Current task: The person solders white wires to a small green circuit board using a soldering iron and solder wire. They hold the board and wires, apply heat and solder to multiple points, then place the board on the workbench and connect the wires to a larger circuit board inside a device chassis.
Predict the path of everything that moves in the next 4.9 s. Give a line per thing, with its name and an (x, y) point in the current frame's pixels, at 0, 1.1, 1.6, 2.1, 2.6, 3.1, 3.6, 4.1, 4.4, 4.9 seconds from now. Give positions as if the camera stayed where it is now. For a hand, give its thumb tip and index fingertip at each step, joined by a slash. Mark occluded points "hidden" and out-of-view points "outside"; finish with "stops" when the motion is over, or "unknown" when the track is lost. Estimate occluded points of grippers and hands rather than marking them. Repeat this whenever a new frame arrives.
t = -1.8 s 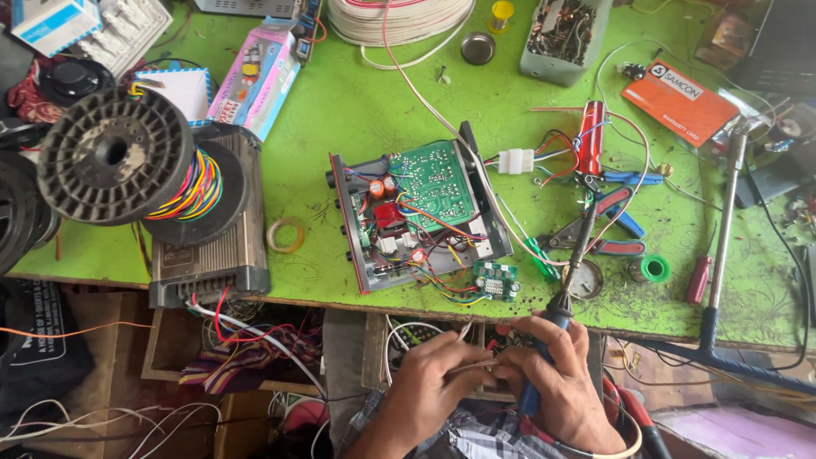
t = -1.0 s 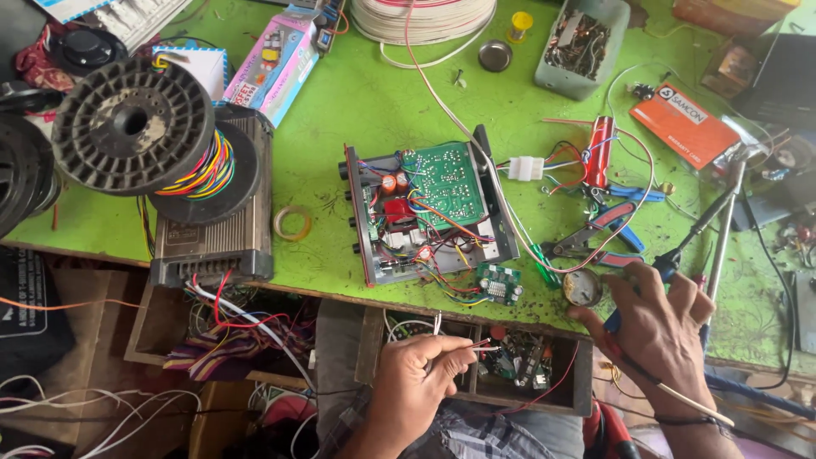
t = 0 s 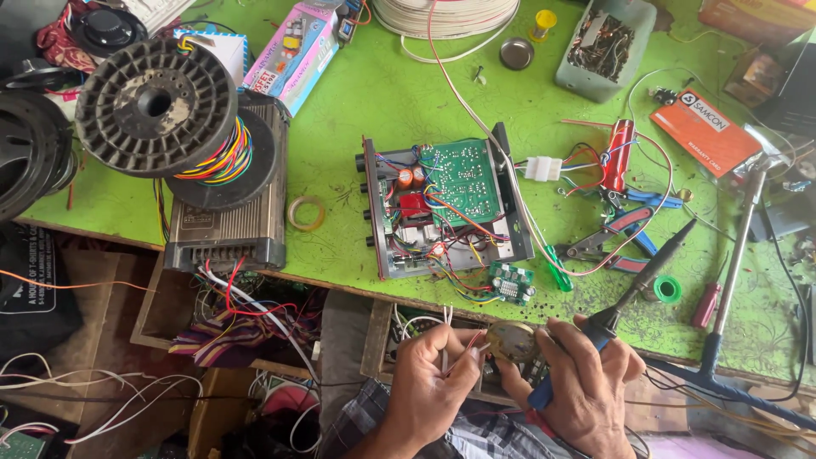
blue-handled soldering iron: (602, 326) (612, 332) (697, 314) (596, 277) (552, 318) (564, 332) (615, 362) (617, 403) (591, 392) (581, 387)
small green circuit board: (511, 282) (511, 282) (511, 282) (507, 284) (484, 314) (480, 314) (478, 319) stops
round metal flux tin: (513, 342) (512, 341) (590, 305) stops
white wires with stripped ends: (456, 344) (465, 352) (447, 334) (464, 315) (450, 316) (452, 317) (447, 336) (450, 342) stops
left hand: (477, 351)/(464, 369) (479, 364)/(491, 366) (469, 347)/(466, 348) (486, 321)/(480, 321) (471, 319)/(464, 319) (467, 322)/(457, 330) (470, 334)/(458, 344) (474, 337)/(456, 349) stops
right hand: (509, 362)/(540, 333) (514, 362)/(539, 334) (573, 336)/(611, 304) (525, 314)/(532, 289) (482, 343)/(493, 330) (492, 359)/(502, 342) (565, 392)/(584, 376) (638, 422)/(642, 397) (629, 413)/(623, 393) (620, 407)/(611, 388)

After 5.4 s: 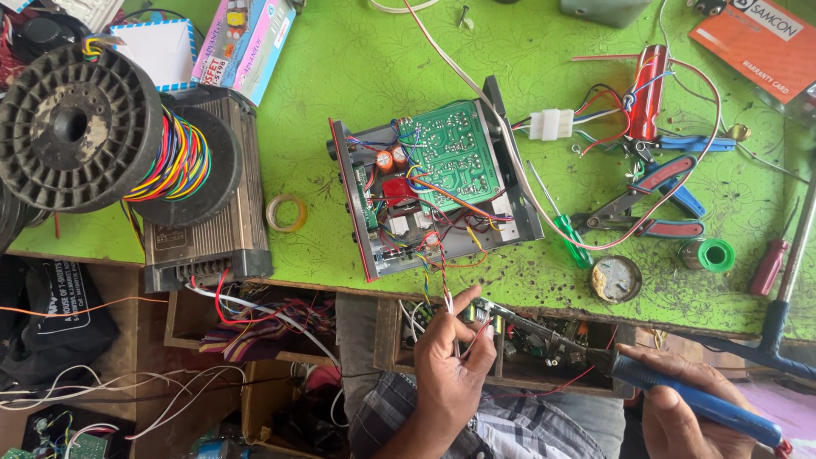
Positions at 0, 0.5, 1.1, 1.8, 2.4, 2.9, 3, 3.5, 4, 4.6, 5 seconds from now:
blue-handled soldering iron: (609, 363) (615, 364) (610, 362) (611, 363) (611, 364) (608, 365) (608, 364) (611, 364) (619, 365) (620, 366) (764, 380)
left hand: (489, 329)/(467, 345) (492, 331)/(470, 346) (493, 330)/(469, 346) (491, 329)/(469, 346) (490, 333)/(469, 348) (489, 332)/(469, 348) (489, 332)/(469, 347) (490, 332)/(470, 346) (490, 332)/(471, 346) (491, 332)/(473, 342) (484, 325)/(468, 321)
right hand: (662, 386)/(653, 367) (671, 389)/(662, 370) (664, 384)/(655, 367) (666, 387)/(657, 368) (667, 387)/(658, 371) (662, 387)/(654, 371) (662, 387)/(653, 371) (665, 388)/(656, 369) (675, 391)/(665, 374) (676, 392)/(667, 372) outside/(815, 404)

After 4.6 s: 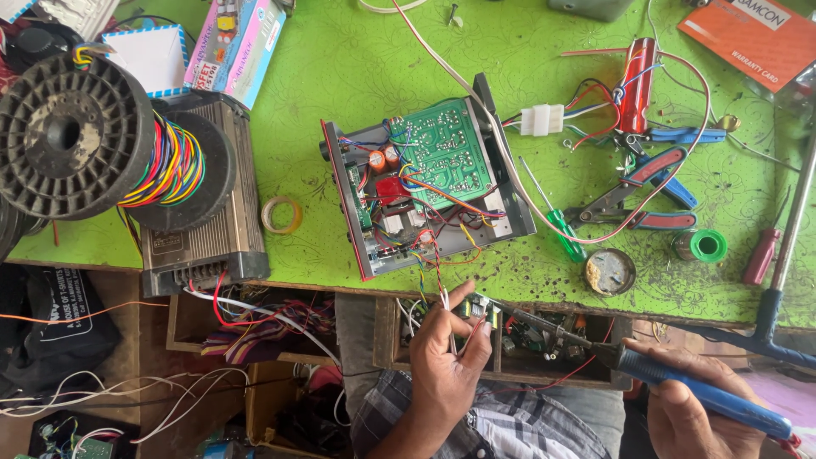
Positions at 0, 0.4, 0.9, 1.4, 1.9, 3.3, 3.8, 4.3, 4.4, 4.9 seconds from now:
blue-handled soldering iron: (616, 357) (755, 368) (722, 361) (720, 359) (805, 381) (616, 340) (611, 329) (617, 334) (618, 334) (628, 339)
small green circuit board: (479, 310) (473, 307) (480, 299) (480, 297) (485, 285) (493, 280) stops
white wires with stripped ends: (456, 334) (457, 332) (454, 317) (450, 309) (447, 300) (462, 293) stops
left hand: (487, 327)/(469, 337) (480, 320)/(465, 316) (478, 310)/(468, 299) (468, 302)/(463, 292) (469, 291)/(469, 275) (482, 287)/(475, 279) stops
right hand: (671, 382)/(662, 362) outside/(806, 390) (785, 402)/(774, 374) (786, 400)/(773, 371) outside (683, 378)/(674, 348) (681, 360)/(672, 337) (685, 363)/(675, 334) (690, 364)/(680, 333) (699, 375)/(686, 346)

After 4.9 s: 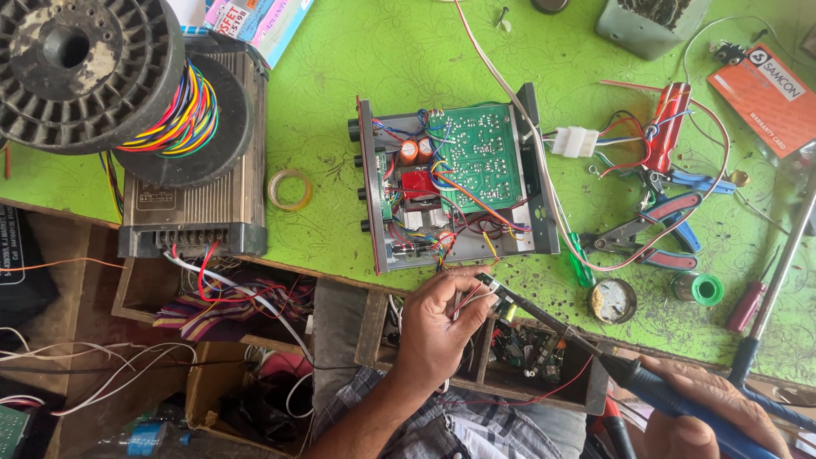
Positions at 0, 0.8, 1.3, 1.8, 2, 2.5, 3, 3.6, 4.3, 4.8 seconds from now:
blue-handled soldering iron: (622, 371) (555, 254) (535, 231) (653, 333) (678, 376) (605, 384) (594, 379) (586, 372) (614, 376) (637, 338)
small green circuit board: (498, 295) (504, 289) (486, 280) (498, 292) stops
right hand: (690, 415)/(675, 385) (520, 333)/(494, 298) (510, 317)/(490, 280) (624, 381)/(631, 357) (699, 410)/(692, 373) outside/(660, 410) (636, 453)/(650, 400) (618, 426)/(639, 389) (663, 407)/(643, 369) (587, 387)/(591, 363)

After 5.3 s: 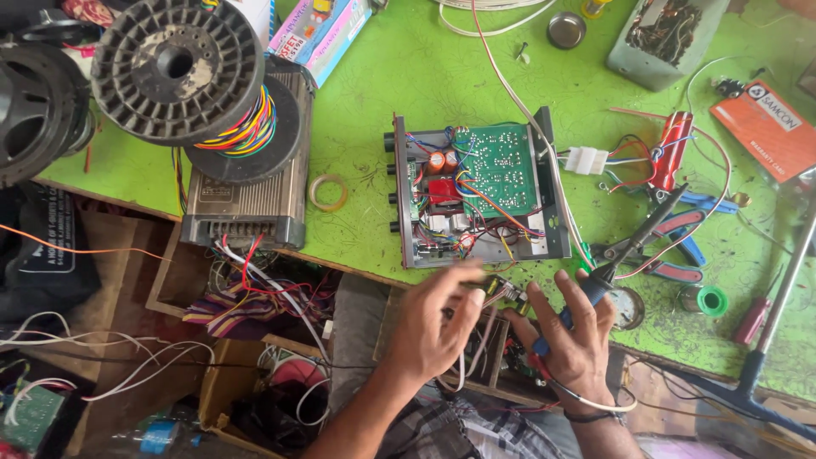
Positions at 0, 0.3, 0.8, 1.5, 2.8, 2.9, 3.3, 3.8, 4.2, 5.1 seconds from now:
blue-handled soldering iron: (597, 280) (593, 280) (590, 286) (586, 310) (596, 297) (597, 296) (606, 303) (598, 288) (586, 291) (597, 282)
small green circuit board: (506, 292) (508, 292) (504, 294) (507, 312) (507, 297) (509, 296) (516, 295) (508, 277) (501, 296) (497, 300)
white wires with stripped ends: (479, 339) (483, 313) (481, 320) (464, 328) (501, 328) (510, 320) (506, 314) (500, 310) (454, 351) (486, 317)
left hand: (473, 292)/(473, 279) (503, 362)/(487, 318) (484, 340)/(483, 301) (471, 325)/(468, 331) (509, 330)/(499, 328) (513, 321)/(503, 320) (510, 317)/(500, 320) (517, 310)/(508, 314) (501, 308)/(489, 311) (496, 317)/(489, 323)
right hand: (512, 319)/(531, 291) (508, 313)/(530, 286) (503, 318)/(527, 288) (513, 337)/(521, 330) (512, 332)/(528, 308) (513, 330)/(528, 306) (518, 328)/(524, 309) (520, 313)/(529, 287) (511, 328)/(516, 307) (521, 328)/(522, 301)

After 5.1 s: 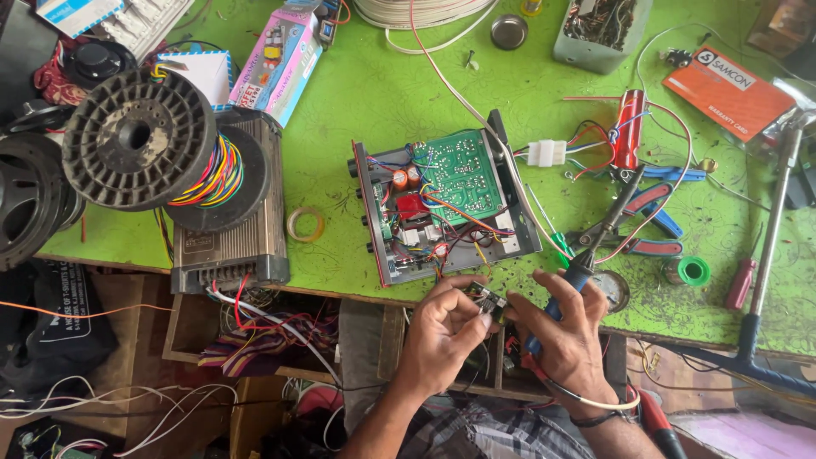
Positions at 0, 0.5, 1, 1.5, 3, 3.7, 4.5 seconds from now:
blue-handled soldering iron: (580, 268) (574, 277) (618, 305) (800, 407) (781, 384) (770, 392) (629, 402)
left hand: (485, 318)/(481, 324) (493, 321)/(493, 323) (492, 323)/(485, 328) (493, 325)/(484, 330) (495, 323)/(483, 329) (499, 320)/(487, 326) (504, 322)/(498, 325)
right hand: (515, 325)/(510, 298) (513, 334)/(504, 312) (557, 337)/(559, 319) (772, 436)/(785, 414) outside outside outside/(689, 419)

